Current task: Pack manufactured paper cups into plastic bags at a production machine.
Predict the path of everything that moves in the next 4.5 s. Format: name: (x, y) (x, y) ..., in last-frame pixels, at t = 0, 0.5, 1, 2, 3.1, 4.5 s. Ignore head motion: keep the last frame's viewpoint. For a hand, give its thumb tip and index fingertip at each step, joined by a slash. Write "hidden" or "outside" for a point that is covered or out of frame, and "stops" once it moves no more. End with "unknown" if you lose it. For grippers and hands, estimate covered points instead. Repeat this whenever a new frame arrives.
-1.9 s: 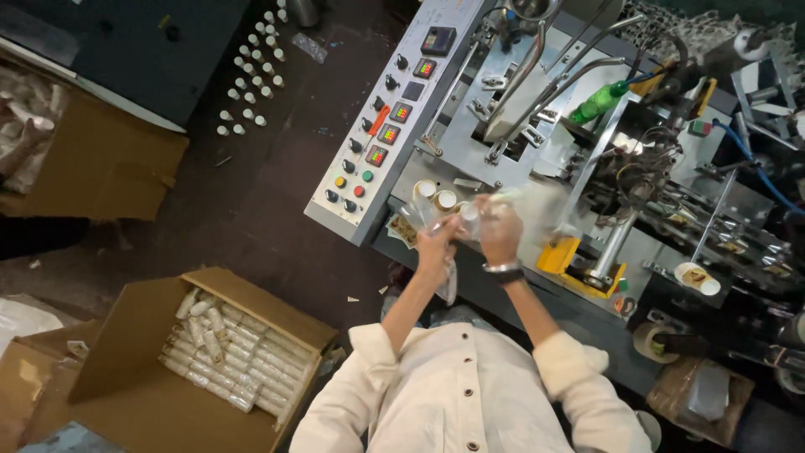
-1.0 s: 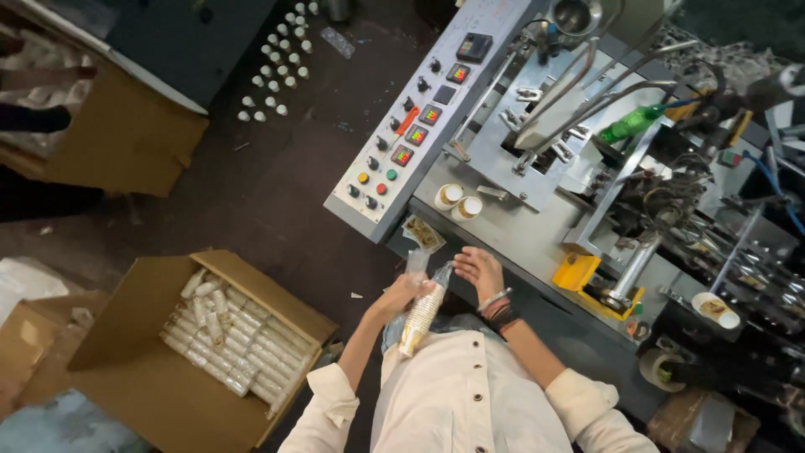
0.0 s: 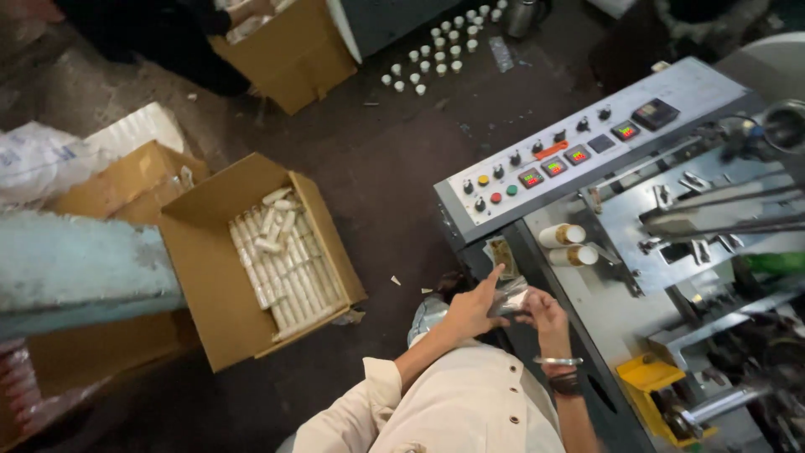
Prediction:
stack of paper cups: (575, 255) (575, 255) (575, 255) (591, 291) (500, 316) hidden
clear plastic bag: (509, 299) (534, 322) (540, 325) (566, 309) (505, 311) hidden
left hand: (508, 327)/(500, 266) (535, 315)/(534, 324) (542, 313)/(544, 321) (570, 297)/(573, 300) (522, 297)/(520, 298) (557, 319)/(544, 313)
right hand: (527, 296)/(521, 289) (557, 324)/(548, 333) (560, 317)/(558, 306) (600, 291)/(597, 289) (549, 283)/(535, 282) outside

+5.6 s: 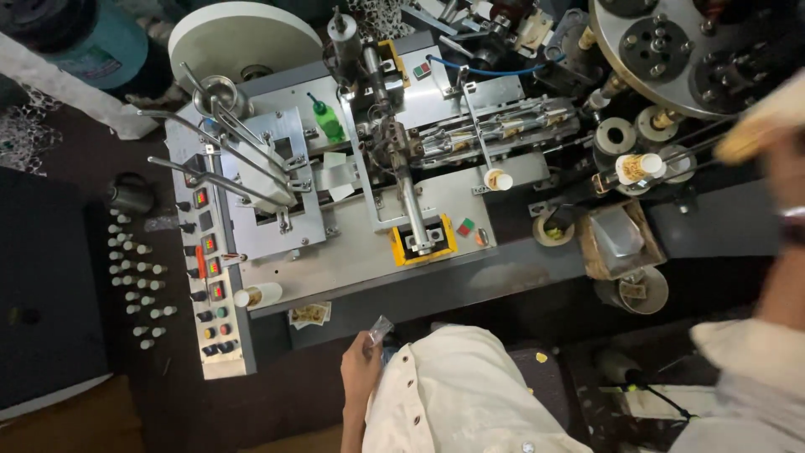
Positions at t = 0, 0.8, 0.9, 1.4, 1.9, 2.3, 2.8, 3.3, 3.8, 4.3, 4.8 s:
clear plastic bag: (377, 333) (372, 346) (371, 345) (337, 341) (288, 366) (263, 386) (264, 366) (276, 359) (290, 342) (293, 349) (283, 363)
short stack of paper cups: (498, 180) (513, 184) (515, 184) hidden hidden hidden hidden hidden hidden hidden hidden
stack of paper cups: (761, 128) (523, 169) (531, 171) (502, 206) (275, 302) (257, 308) (176, 326) (75, 363) stops
short stack of paper cups: hidden hidden hidden hidden hidden hidden hidden (256, 309) (207, 329) stops
left hand: (378, 342)/(373, 339) (371, 354)/(367, 346) (370, 353)/(366, 347) (340, 345)/(335, 344) (294, 368)/(287, 360) (265, 387)/(260, 378) (259, 371)/(263, 365) (266, 363)/(278, 364) (274, 343)/(286, 343) (293, 333)/(303, 325) (284, 348)/(289, 354)
right hand: (754, 149)/(800, 119) (507, 181)/(544, 143) (512, 187)/(545, 169) (482, 201)/(503, 185) (310, 297)/(323, 276) (302, 302)/(311, 277) (286, 300)/(293, 274) (354, 277)/(368, 253) (318, 323)/(340, 292) (279, 332)/(275, 326) (296, 331)/(300, 345)

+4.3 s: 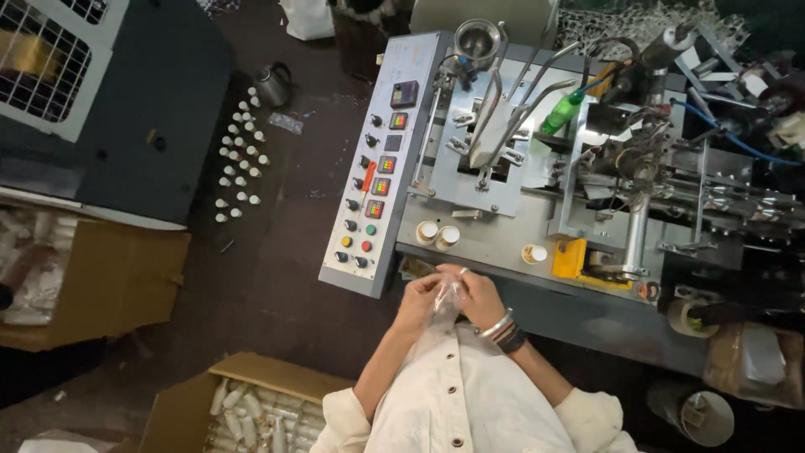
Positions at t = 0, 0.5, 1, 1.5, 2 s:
clear plastic bag: (445, 299) (437, 309) (451, 305) (424, 301) (398, 369)
stack of paper cups: (448, 237) (448, 237) (448, 237) (437, 274) (403, 363)
left hand: (442, 284)/(450, 281) (441, 295)/(439, 302) (446, 294)/(445, 297) (420, 281)/(423, 277) (421, 308)/(421, 299)
right hand: (451, 279)/(443, 271) (463, 284)/(462, 298) (458, 286)/(455, 289) (435, 263)/(438, 260) (407, 324)/(404, 341)

